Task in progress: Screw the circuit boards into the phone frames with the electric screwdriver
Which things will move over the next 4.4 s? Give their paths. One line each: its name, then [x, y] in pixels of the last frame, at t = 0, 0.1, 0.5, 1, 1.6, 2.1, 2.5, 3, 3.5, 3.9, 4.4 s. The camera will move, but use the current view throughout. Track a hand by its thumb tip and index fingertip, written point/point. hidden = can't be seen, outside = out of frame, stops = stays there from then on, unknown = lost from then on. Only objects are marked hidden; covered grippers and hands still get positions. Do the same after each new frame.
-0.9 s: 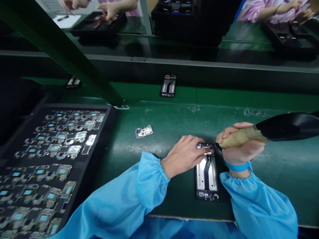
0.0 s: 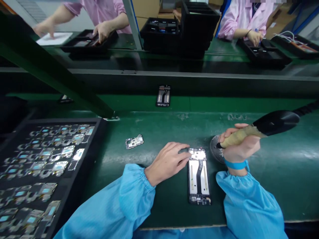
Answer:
electric screwdriver: [254, 130] [272, 139] [227, 140] [219, 141] [257, 130] [249, 147] [225, 149] [266, 140] [265, 136] [260, 134] hidden
black phone frame: [199, 176] [192, 179] [181, 180] [181, 181] [196, 178] [184, 181] [180, 183] [191, 166] [237, 101] stops
black phone frame: [163, 96] [163, 96] [163, 96] [163, 96] [163, 96] [163, 96] [163, 96] [163, 96] [184, 96] [185, 109] [186, 155]
left hand: [189, 158]/[192, 156] [190, 158]/[191, 157] [192, 160]/[192, 157] [192, 159]/[192, 157] [189, 158]/[191, 157] [191, 159]/[192, 157] [191, 158]/[192, 157] [201, 181]/[201, 167] [196, 107]/[198, 102] [193, 122]/[194, 118] [143, 147]/[148, 138]
right hand: [266, 139]/[240, 128] [277, 146]/[246, 129] [229, 151]/[210, 134] [226, 150]/[209, 134] [262, 140]/[237, 128] [261, 161]/[231, 136] [231, 155]/[209, 140] [277, 149]/[243, 131] [275, 145]/[243, 130] [274, 143]/[241, 130] unknown

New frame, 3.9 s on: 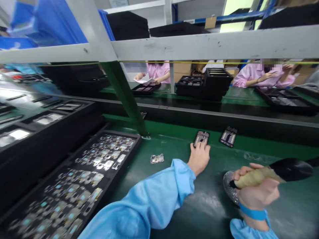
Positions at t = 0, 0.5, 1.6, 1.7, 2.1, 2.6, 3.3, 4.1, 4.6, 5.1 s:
electric screwdriver: [269, 173] hidden [271, 172] [270, 172] [271, 172] [270, 171] [267, 169] [253, 172] [248, 170] [261, 170]
black phone frame: [201, 140] [199, 184] [199, 186] [199, 186] [199, 186] [199, 184] [208, 206] [211, 214] stops
small silver circuit board: [157, 159] [158, 159] [202, 168] [202, 169] [202, 167] [201, 165] [211, 183] [212, 189] stops
left hand: [208, 153]/[209, 149] [163, 165]/[168, 159] [200, 172]/[201, 168] [201, 172]/[202, 169] [200, 170]/[201, 166] [200, 171]/[201, 167] [209, 188]/[212, 184] [211, 195]/[215, 188] stops

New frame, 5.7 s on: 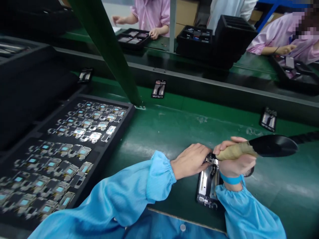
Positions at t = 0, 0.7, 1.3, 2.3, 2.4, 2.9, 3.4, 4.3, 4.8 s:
electric screwdriver: [250, 147] [291, 154] [276, 146] [241, 157] [250, 153] [275, 145] [271, 145] stops
black phone frame: [209, 181] [218, 180] [226, 180] [206, 179] [211, 181] [228, 129] [244, 105] stops
black phone frame: [159, 89] [159, 89] [159, 89] [159, 89] [159, 89] [159, 89] [159, 89] [202, 151] [195, 154]
small silver circuit board: [211, 160] [221, 159] [227, 159] [207, 157] [213, 160] [230, 118] [245, 97] stops
left hand: [209, 164]/[209, 157] [209, 163]/[211, 154] [208, 163]/[211, 154] [206, 157]/[210, 155] [208, 162]/[210, 161] [209, 146]/[211, 142] [204, 118]/[207, 114] [192, 167]/[202, 159] [112, 133]/[113, 129]
right hand: [254, 159]/[232, 140] [293, 163]/[261, 143] [286, 156]/[258, 142] [244, 166]/[226, 148] [261, 164]/[237, 145] [283, 151]/[256, 140] [274, 149]/[255, 140] [276, 150]/[256, 140] unknown

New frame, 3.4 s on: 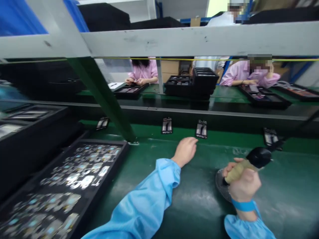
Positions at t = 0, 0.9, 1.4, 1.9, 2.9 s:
black phone frame: [167, 125] [187, 178] [186, 185] stops
small silver circuit board: [101, 175] [101, 175] [103, 171] [134, 174] [190, 163]
left hand: [193, 145]/[195, 140] [186, 202]/[195, 190] [105, 174]/[107, 169] [132, 176]/[137, 174] [185, 167]/[189, 163]

